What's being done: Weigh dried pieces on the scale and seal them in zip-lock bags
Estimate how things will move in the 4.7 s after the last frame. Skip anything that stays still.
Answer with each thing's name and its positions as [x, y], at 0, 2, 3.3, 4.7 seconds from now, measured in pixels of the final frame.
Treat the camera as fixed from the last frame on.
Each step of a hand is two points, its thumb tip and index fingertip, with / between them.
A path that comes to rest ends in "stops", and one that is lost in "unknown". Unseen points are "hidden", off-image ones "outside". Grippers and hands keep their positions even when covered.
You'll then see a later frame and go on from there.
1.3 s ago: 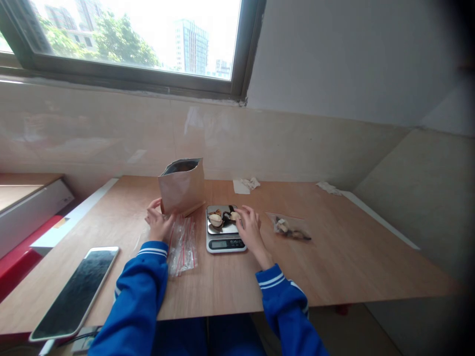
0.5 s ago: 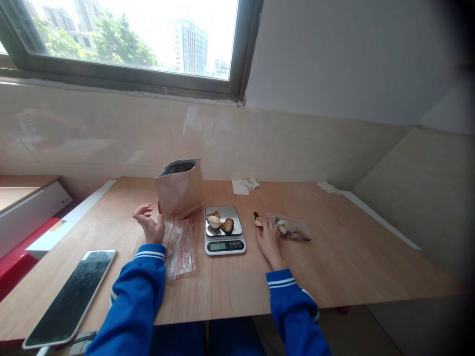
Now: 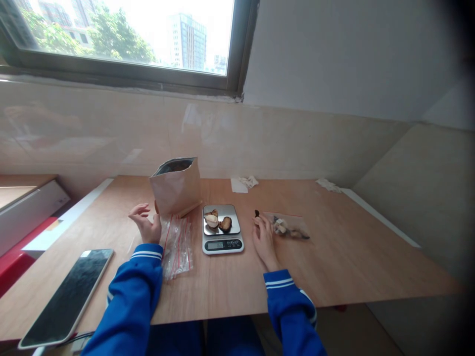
brown paper pouch: [177, 188] [190, 219] [177, 189] [182, 194]
left hand: [157, 216]/[146, 207] [171, 218]/[169, 212] [169, 214]/[161, 205] [170, 220]/[163, 211]
right hand: [257, 228]/[252, 218] [173, 230]/[173, 212] [249, 222]/[243, 220] [207, 200]/[194, 195]

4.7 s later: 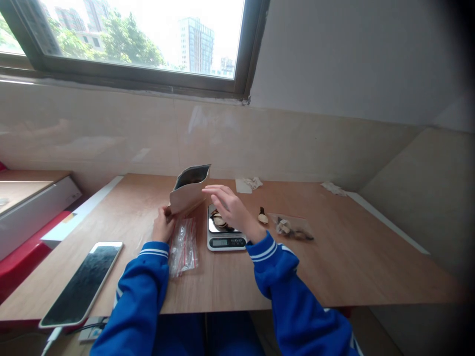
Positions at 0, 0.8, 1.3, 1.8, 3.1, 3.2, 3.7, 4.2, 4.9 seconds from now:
brown paper pouch: [189, 192] [194, 206] [196, 211] [193, 207] [182, 185] stops
right hand: [215, 197]/[202, 192] [198, 199]/[198, 206] unknown

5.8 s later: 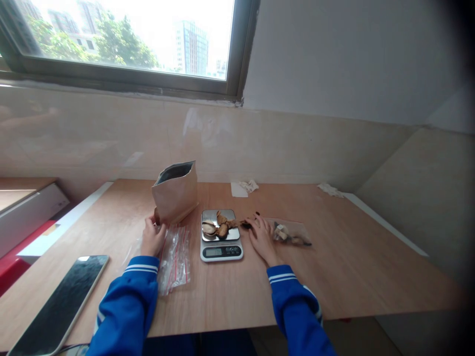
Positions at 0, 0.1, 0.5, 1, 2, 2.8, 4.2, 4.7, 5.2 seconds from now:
pale dried slice with dark stem: [258, 217] [258, 217] [258, 217] [258, 217] [258, 217] [258, 215] [234, 227] stops
thin tan dried strip: [233, 224] [233, 224] [233, 224] [233, 224] [233, 224] [233, 224] [251, 207] [254, 214] [257, 221]
left hand: [166, 221]/[158, 216] [166, 221]/[158, 216] [166, 222]/[158, 216] [167, 223]/[159, 216] [168, 222]/[158, 218] [168, 223]/[159, 218] [165, 224]/[155, 213] [153, 231]/[152, 228] [168, 262]/[166, 249]
right hand: [252, 230]/[246, 219] [253, 230]/[248, 219] [254, 230]/[249, 219] [254, 230]/[248, 218] [241, 212]/[237, 208] [256, 218]/[256, 213] [251, 208]/[252, 207] [244, 225]/[241, 219] [259, 231]/[253, 225]

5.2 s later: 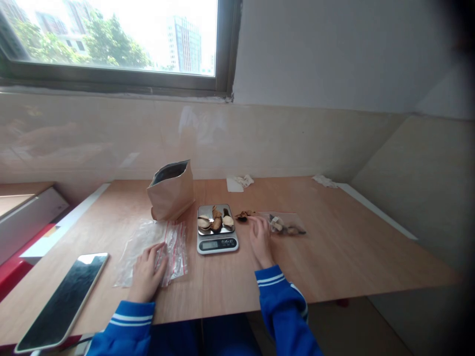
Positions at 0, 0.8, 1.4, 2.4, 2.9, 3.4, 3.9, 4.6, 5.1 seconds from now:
round brown dried piece: [216, 224] [216, 225] [239, 228] [241, 236] stops
dark curled dried piece: [241, 216] [241, 216] [241, 216] [241, 216] [236, 207] [215, 226] stops
thin tan dried strip: [250, 213] [250, 213] [250, 213] hidden hidden hidden hidden [234, 206] [247, 223]
right hand: [253, 223]/[248, 218] [217, 232]/[212, 223] [235, 231]/[229, 224] [248, 220]/[242, 214] [244, 214]/[238, 207] [231, 229]/[224, 220] [255, 241]/[252, 232] [234, 208]/[236, 204] [253, 226]/[247, 221]

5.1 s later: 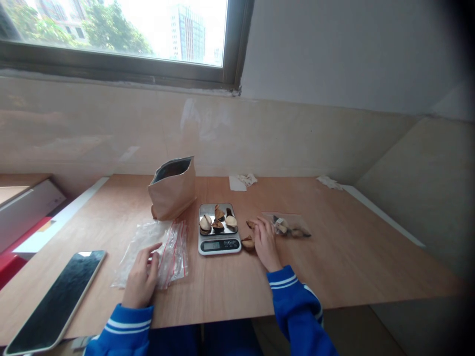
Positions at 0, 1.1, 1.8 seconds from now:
clear zip-lock bag: [154, 254] [155, 257] [190, 255]
left hand: [159, 256]/[161, 247] [168, 249]/[165, 246] [162, 252]/[166, 254]
right hand: [257, 228]/[251, 222] [182, 285]/[171, 285] [218, 243]/[227, 243]

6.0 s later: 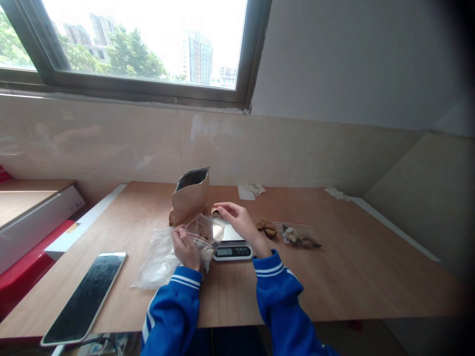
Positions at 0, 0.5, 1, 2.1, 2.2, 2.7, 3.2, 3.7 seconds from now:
clear zip-lock bag: [203, 237] [198, 234] [220, 230] [233, 255] [232, 255] [229, 258] [232, 261] [232, 262]
right hand: [218, 211]/[214, 207] [227, 218]/[224, 212] [235, 228]/[229, 226] [263, 240]/[252, 238] [263, 240]/[252, 237] [255, 243]/[247, 245] [262, 245]/[252, 246] [262, 247]/[251, 247]

